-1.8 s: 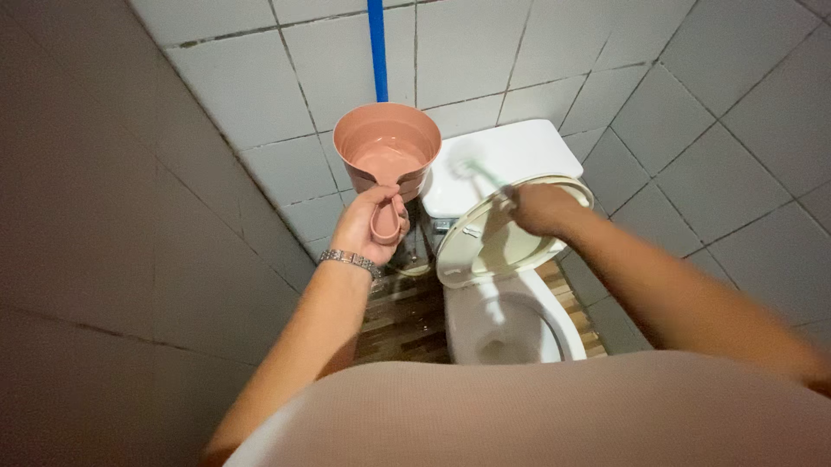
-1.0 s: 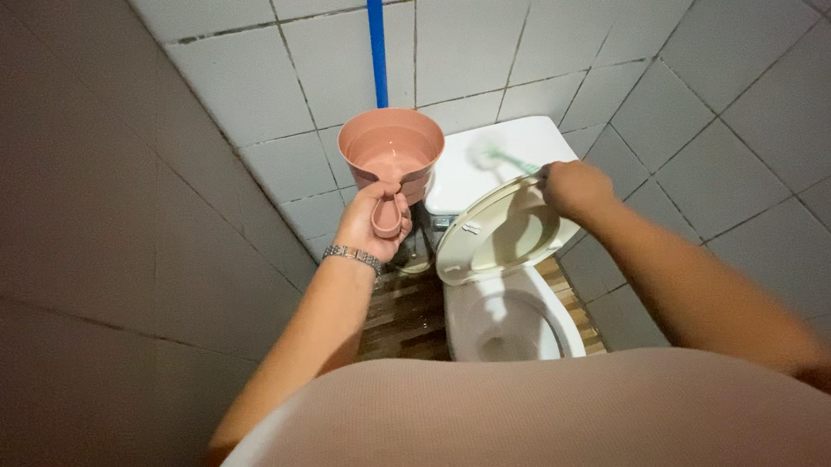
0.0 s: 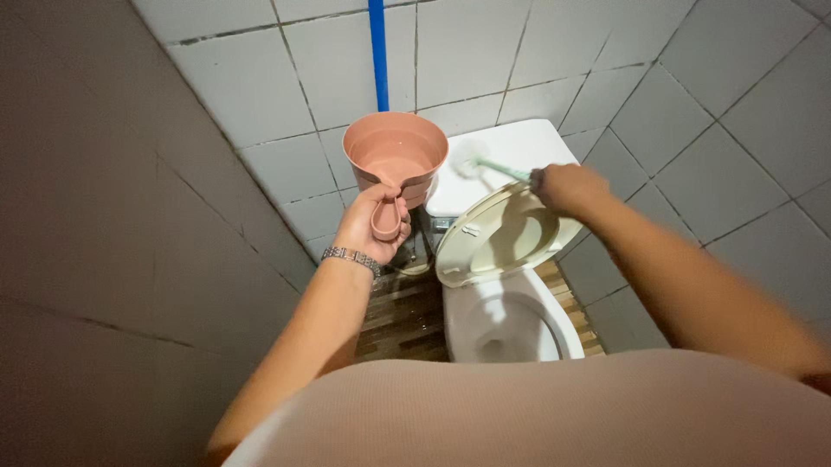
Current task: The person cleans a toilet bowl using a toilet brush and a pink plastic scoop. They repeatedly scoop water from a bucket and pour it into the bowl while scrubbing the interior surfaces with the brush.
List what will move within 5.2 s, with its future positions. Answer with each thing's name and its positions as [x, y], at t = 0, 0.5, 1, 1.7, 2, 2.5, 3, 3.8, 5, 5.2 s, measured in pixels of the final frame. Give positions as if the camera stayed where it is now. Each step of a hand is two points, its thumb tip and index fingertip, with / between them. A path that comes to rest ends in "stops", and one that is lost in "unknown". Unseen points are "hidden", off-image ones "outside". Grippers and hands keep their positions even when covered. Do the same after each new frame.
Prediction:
pink plastic scoop: [395, 162] [394, 165] [394, 165] [390, 166] [387, 165] [390, 163] [392, 136] [413, 99] [420, 130] [413, 136]
mint green toilet brush: [504, 170] [511, 170] [513, 177] [523, 164] [494, 176] [482, 174] [500, 174] [484, 186] [501, 180] [531, 167]
left hand: [395, 188]/[392, 192] [392, 190]/[390, 195] [391, 192]/[388, 195] [387, 194]/[385, 196] [384, 192]/[382, 195] [385, 196]/[384, 197] [407, 191]/[408, 166] [435, 145]/[436, 130] [422, 168]/[422, 167] [415, 174]/[414, 173]
right hand: [534, 183]/[548, 192] [547, 186]/[547, 176] [554, 189]/[558, 186] [557, 182]/[564, 172] [531, 196]/[530, 182] [520, 191]/[525, 183] [526, 192]/[536, 189] [518, 198]/[521, 190] [529, 201]/[536, 199] [558, 190]/[562, 187]

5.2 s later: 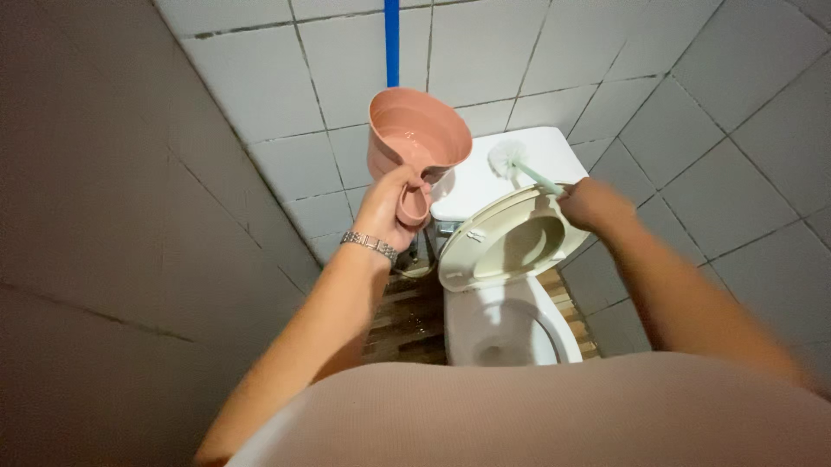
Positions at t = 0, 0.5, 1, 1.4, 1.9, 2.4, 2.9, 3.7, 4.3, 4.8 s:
pink plastic scoop: [417, 140] [402, 149] [407, 150] [411, 154] [429, 144] [412, 156] [417, 156] [424, 148] [428, 152] [423, 157]
mint green toilet brush: [534, 175] [533, 181] [522, 178] [504, 188] [528, 180] [546, 179] [554, 175] [491, 199] [540, 180] [583, 192]
left hand: [417, 178]/[416, 176] [404, 183]/[402, 181] [408, 184]/[406, 181] [412, 184]/[415, 178] [428, 184]/[434, 176] [432, 188]/[421, 191] [434, 185]/[424, 187] [432, 181]/[423, 182] [433, 183]/[424, 184] [427, 186]/[423, 188]
right hand: [560, 200]/[563, 197] [554, 210]/[559, 209] [542, 215]/[555, 208] [532, 219]/[534, 207] [552, 218]/[558, 210] [554, 217]/[565, 216] [574, 202]/[582, 206] [517, 219]/[524, 219] [557, 205]/[560, 205] [579, 222]/[594, 225]

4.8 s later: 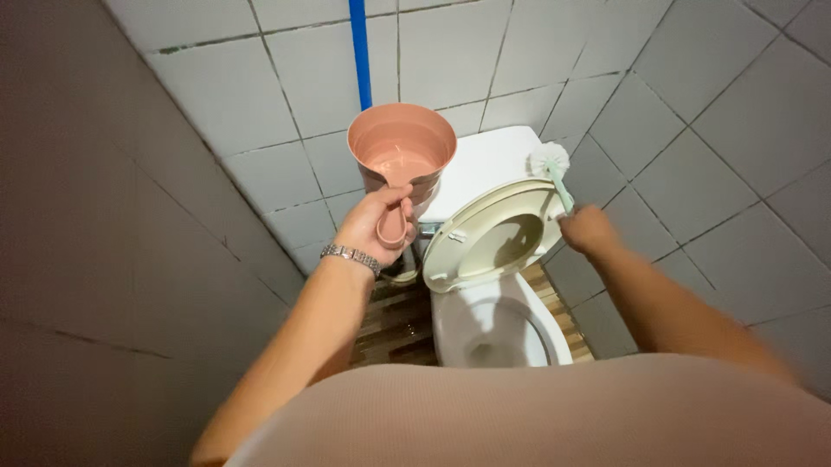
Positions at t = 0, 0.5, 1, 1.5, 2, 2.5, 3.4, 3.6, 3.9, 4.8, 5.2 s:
pink plastic scoop: [401, 158] [398, 156] [400, 153] [404, 153] [397, 152] [406, 146] [416, 184] [427, 176] [451, 158] [512, 127] [480, 163]
mint green toilet brush: [560, 185] [507, 176] [502, 169] [491, 176] [527, 169] [512, 183] [537, 184] [557, 185] [506, 208] [567, 194] [577, 194]
left hand: [406, 187]/[403, 189] [405, 187]/[397, 188] [406, 188]/[397, 189] [406, 192]/[400, 188] [400, 188]/[397, 185] [408, 194]/[407, 178] [408, 219]/[406, 227] [419, 208]/[417, 215] [444, 188]/[442, 194] [512, 172]/[522, 152] [471, 196]/[468, 197]
right hand: [558, 215]/[572, 218] [551, 192]/[551, 186] [537, 187]/[540, 179] [532, 195]/[532, 187] [556, 193]/[557, 197] [537, 207]/[544, 207] [568, 223]/[564, 218] [567, 227]/[572, 219] [537, 232]/[535, 227] [588, 227]/[588, 224] [595, 223]/[598, 222]

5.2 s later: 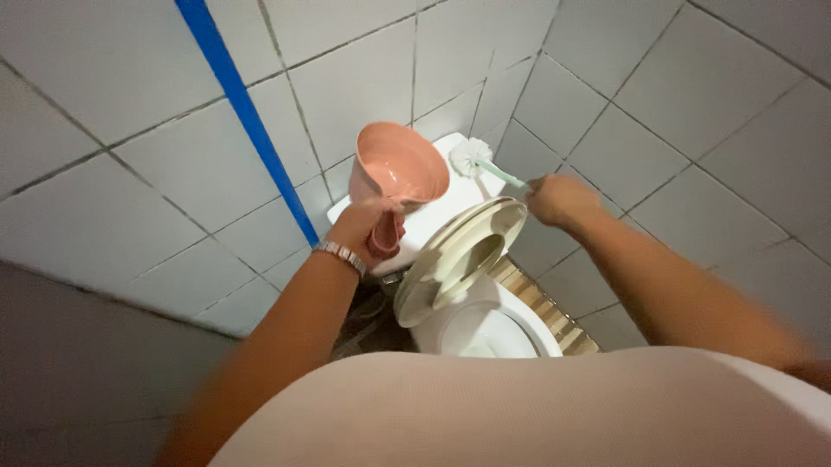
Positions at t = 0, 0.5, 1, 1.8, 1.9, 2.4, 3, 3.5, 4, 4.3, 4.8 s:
pink plastic scoop: [396, 174] [391, 146] [389, 181] [368, 218] [369, 219] [369, 217] [374, 219] [372, 223] [368, 226] [366, 223] [381, 174]
mint green toilet brush: [500, 173] [476, 191] [470, 189] [450, 182] [459, 172] [456, 180] [518, 177] [521, 179] [466, 190] [519, 176] [474, 195]
left hand: [398, 210]/[396, 211] [409, 203]/[408, 187] [381, 213]/[382, 214] [345, 253]/[341, 257] [346, 258]/[345, 258] [345, 256]/[342, 259] [347, 248]/[347, 257] [349, 260]/[349, 262] [338, 266]/[346, 257] [338, 261]/[345, 258] [368, 207]/[369, 219]
right hand: [525, 196]/[527, 193] [508, 211]/[509, 209] [508, 206]/[509, 203] [496, 202]/[486, 190] [505, 186]/[502, 174] [487, 216]/[487, 201] [549, 196]/[551, 190] [549, 197]/[553, 192] [508, 213]/[511, 196] [550, 202]/[550, 192] [504, 220]/[509, 216]

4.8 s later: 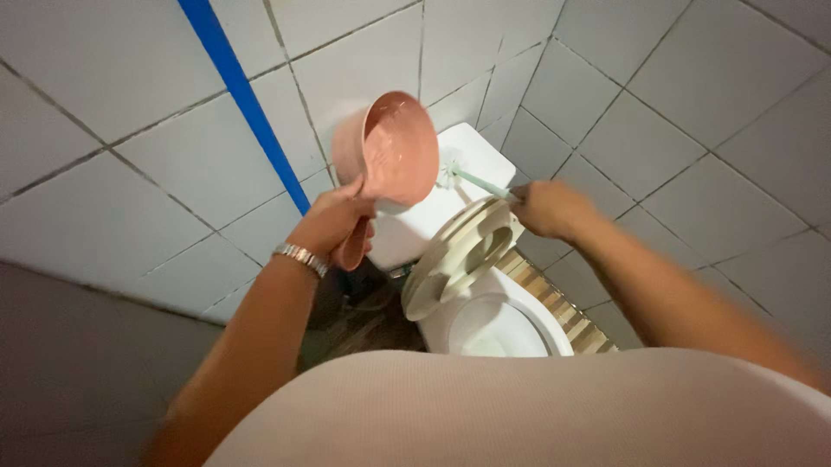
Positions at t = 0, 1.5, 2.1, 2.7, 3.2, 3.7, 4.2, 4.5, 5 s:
pink plastic scoop: [386, 160] [416, 69] [390, 120] [394, 98] [410, 88] [401, 97] [427, 124] [480, 166] [562, 226]
mint green toilet brush: [480, 183] [493, 164] [495, 160] [482, 168] [481, 179] [470, 181] [501, 188] [540, 236] [564, 313]
left hand: [372, 194]/[374, 206] [378, 164]/[391, 105] [369, 220]/[370, 166] [390, 187]/[372, 139] [400, 174]/[385, 128] [407, 173]/[397, 136] [447, 195]/[448, 188] [499, 234]/[498, 227] [575, 291]/[568, 285]
right hand: [511, 208]/[516, 204] [527, 191]/[524, 189] [527, 186]/[524, 183] [514, 204]/[515, 205] [510, 211]/[514, 209] [501, 203]/[494, 211] [524, 224]/[509, 211] [545, 259]/[531, 284] [612, 338]/[614, 360]

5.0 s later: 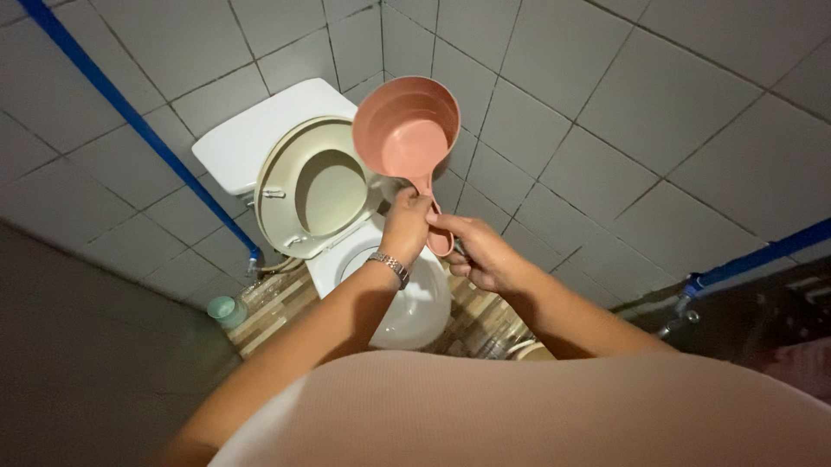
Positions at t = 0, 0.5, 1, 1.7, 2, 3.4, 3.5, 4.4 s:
pink plastic scoop: [408, 137] [473, 188] [507, 291] [554, 400] [620, 425] [506, 264] [463, 246] [425, 240]
mint green toilet brush: [390, 197] [433, 269] [387, 313] [364, 308] [378, 291] [355, 296] stops
left hand: [426, 194]/[429, 195] [438, 263]/[453, 281] [407, 352]/[413, 359] [370, 357]/[358, 351] [377, 343]/[370, 338] [357, 328]/[355, 319] [357, 331]/[354, 319] [354, 332]/[345, 316]
right hand: [433, 215]/[439, 234] [448, 287]/[444, 292] [432, 377]/[425, 376] [529, 419]/[524, 427] [563, 425]/[556, 427] [530, 286]/[522, 278] [498, 260]/[491, 254] [445, 234]/[437, 237]

